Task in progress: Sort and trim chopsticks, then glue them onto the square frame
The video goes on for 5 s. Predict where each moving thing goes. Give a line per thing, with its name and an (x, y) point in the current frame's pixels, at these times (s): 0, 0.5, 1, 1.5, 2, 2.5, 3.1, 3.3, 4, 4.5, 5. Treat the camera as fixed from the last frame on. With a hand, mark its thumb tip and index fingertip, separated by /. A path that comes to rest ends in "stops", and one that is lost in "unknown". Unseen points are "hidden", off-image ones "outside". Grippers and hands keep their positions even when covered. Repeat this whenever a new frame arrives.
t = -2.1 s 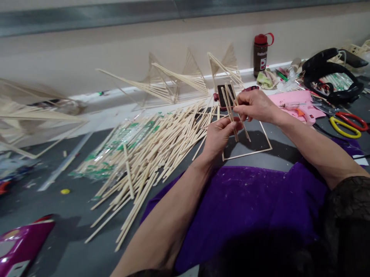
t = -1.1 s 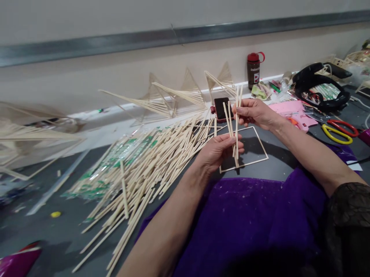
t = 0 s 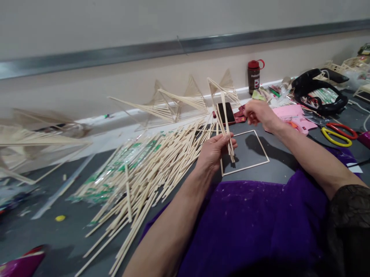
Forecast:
small bunch of wooden chopsticks: (226, 131) (231, 132) (224, 134) (225, 134) (228, 133) (220, 130) (226, 129) (238, 133) (193, 143) (168, 149) (165, 146)
pair of wooden chopsticks: (227, 125) (236, 126) (238, 123) (237, 125) (229, 129) (258, 113) (268, 132) stops
left hand: (236, 135)/(233, 137) (241, 138)/(239, 140) (234, 133)/(231, 133) (232, 133)/(233, 134) (239, 135)/(238, 135) (233, 134)/(234, 129) (237, 139)/(240, 135) (246, 147)/(251, 145) (203, 142)/(208, 151) (176, 143)/(183, 150) (175, 147)/(182, 150)
right hand: (246, 112)/(248, 113) (228, 119)/(231, 120) (235, 123)/(238, 129) (231, 121)/(236, 125) (232, 123)/(230, 125) (248, 108)/(253, 112) (254, 118)/(257, 120) (235, 127)/(235, 127) (225, 131)/(226, 132) (214, 129)/(212, 130) (196, 139)/(192, 137)

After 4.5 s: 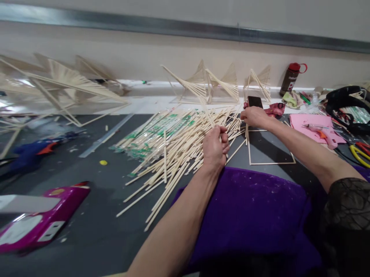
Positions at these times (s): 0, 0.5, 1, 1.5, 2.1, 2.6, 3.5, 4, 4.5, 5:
small bunch of wooden chopsticks: (213, 125) (210, 123) (209, 122) (207, 121) (201, 121) (197, 118) (186, 116) (185, 116) (201, 110) (228, 116)
left hand: (220, 122)/(225, 130) (216, 126)/(223, 129) (215, 126)/(223, 129) (213, 125)/(220, 128) (208, 125)/(216, 128) (206, 123)/(214, 127) (196, 119)/(205, 124) (196, 119)/(205, 123) (212, 119)/(221, 127) (235, 125)/(242, 136)
right hand: (246, 119)/(242, 120) (228, 124)/(223, 121) (255, 119)/(252, 120) (243, 116)/(240, 118) (230, 110)/(231, 112) (253, 122)/(250, 123) (239, 143)/(234, 143) (224, 140)/(221, 139) (210, 142)/(206, 142) (208, 130)/(205, 130)

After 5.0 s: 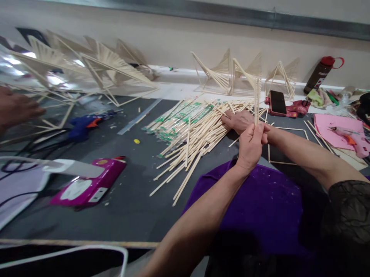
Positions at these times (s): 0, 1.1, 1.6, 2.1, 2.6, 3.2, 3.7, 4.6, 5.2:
small bunch of wooden chopsticks: (257, 109) (237, 97) (270, 113) (282, 119) (298, 129) (300, 133) (301, 130) (246, 106) (230, 100)
single wooden chopstick: hidden hidden hidden hidden hidden hidden (237, 111) (272, 121) hidden
left hand: (263, 120)/(268, 132) (248, 106)/(255, 121) (272, 126)/(275, 137) (279, 135)/(283, 145) (289, 145)/(292, 153) (290, 148)/(293, 155) (290, 146)/(293, 154) (257, 113)/(261, 125) (241, 106)/(247, 118)
right hand: (230, 122)/(226, 122) (250, 117)/(246, 119) unknown

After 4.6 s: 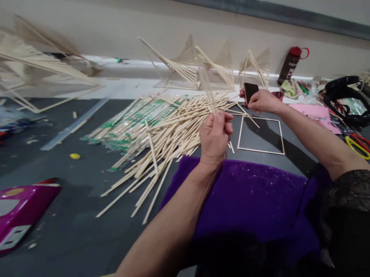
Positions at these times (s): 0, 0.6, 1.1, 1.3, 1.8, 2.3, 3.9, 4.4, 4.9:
small bunch of wooden chopsticks: (210, 100) (190, 94) (189, 92) (197, 95) (239, 109) (241, 110) (224, 98) (217, 98) (220, 97)
pile of loose wooden chopsticks: (180, 135) (180, 135) (180, 135) (180, 135) (180, 135) (180, 135) (170, 142) stops
left hand: (224, 107)/(232, 120) (205, 101)/(215, 114) (204, 100)/(214, 113) (213, 104)/(222, 117) (244, 122)/(250, 132) (245, 123)/(252, 133) (230, 114)/(241, 125) (222, 112)/(236, 122) (226, 113)/(239, 123)
right hand: (250, 108)/(250, 110) (237, 116)/(237, 109) (236, 105)/(234, 105) (232, 107)/(231, 106) (244, 117)/(246, 122) (235, 118)/(238, 122) (193, 106)/(199, 118) unknown

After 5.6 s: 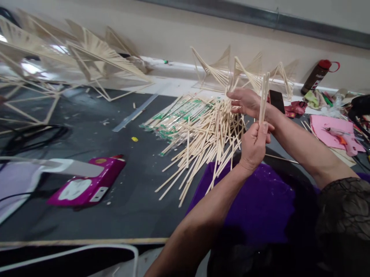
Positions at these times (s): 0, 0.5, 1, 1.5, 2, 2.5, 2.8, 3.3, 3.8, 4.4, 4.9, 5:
small bunch of wooden chopsticks: (263, 106) (278, 114) (296, 127) (295, 126) (295, 125) (294, 124) (292, 126) (277, 119) (267, 114) (266, 120) (290, 116) (293, 110)
single wooden chopstick: hidden hidden hidden hidden hidden hidden (247, 110) (246, 92) (242, 73) (311, 104) (299, 116) (302, 113)
left hand: (267, 121)/(273, 131) (277, 130)/(283, 139) (289, 141)/(293, 147) (287, 141)/(290, 148) (288, 142)/(291, 149) (285, 139)/(289, 147) (284, 140)/(288, 148) (276, 132)/(280, 141) (270, 126)/(274, 135) (272, 126)/(273, 135) (295, 119)/(300, 125) (296, 118)/(301, 123)
right hand: (226, 93)/(228, 95) (246, 128)/(248, 131) unknown

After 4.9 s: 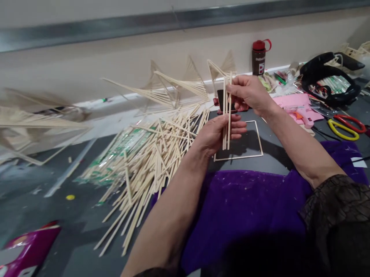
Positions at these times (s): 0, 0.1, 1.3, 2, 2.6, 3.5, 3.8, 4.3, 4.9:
small bunch of wooden chopsticks: (224, 114) (224, 106) (227, 119) (227, 119) (226, 113) (211, 144) (238, 147) (238, 144) (232, 141)
single wooden chopstick: (230, 111) (232, 106) (228, 119) (229, 120) (228, 112) (213, 144) (239, 147) (240, 144) (233, 141)
single wooden chopstick: hidden hidden hidden hidden hidden hidden hidden (185, 132) (167, 112)
left hand: (233, 115)/(240, 119) (233, 112)/(241, 116) (238, 124)/(240, 124) (238, 126)/(242, 126) (239, 122)/(242, 125) (226, 149)/(234, 157) (240, 165)/(251, 172) (238, 162)/(251, 166) (233, 160)/(246, 163)
right hand: (224, 87)/(232, 93) (226, 85)/(233, 91) (218, 108)/(224, 110) (219, 109)/(220, 113) (218, 110)/(219, 112) (215, 112)/(218, 115) (200, 136)/(200, 140) (186, 132)/(190, 134) (168, 117)/(170, 119)

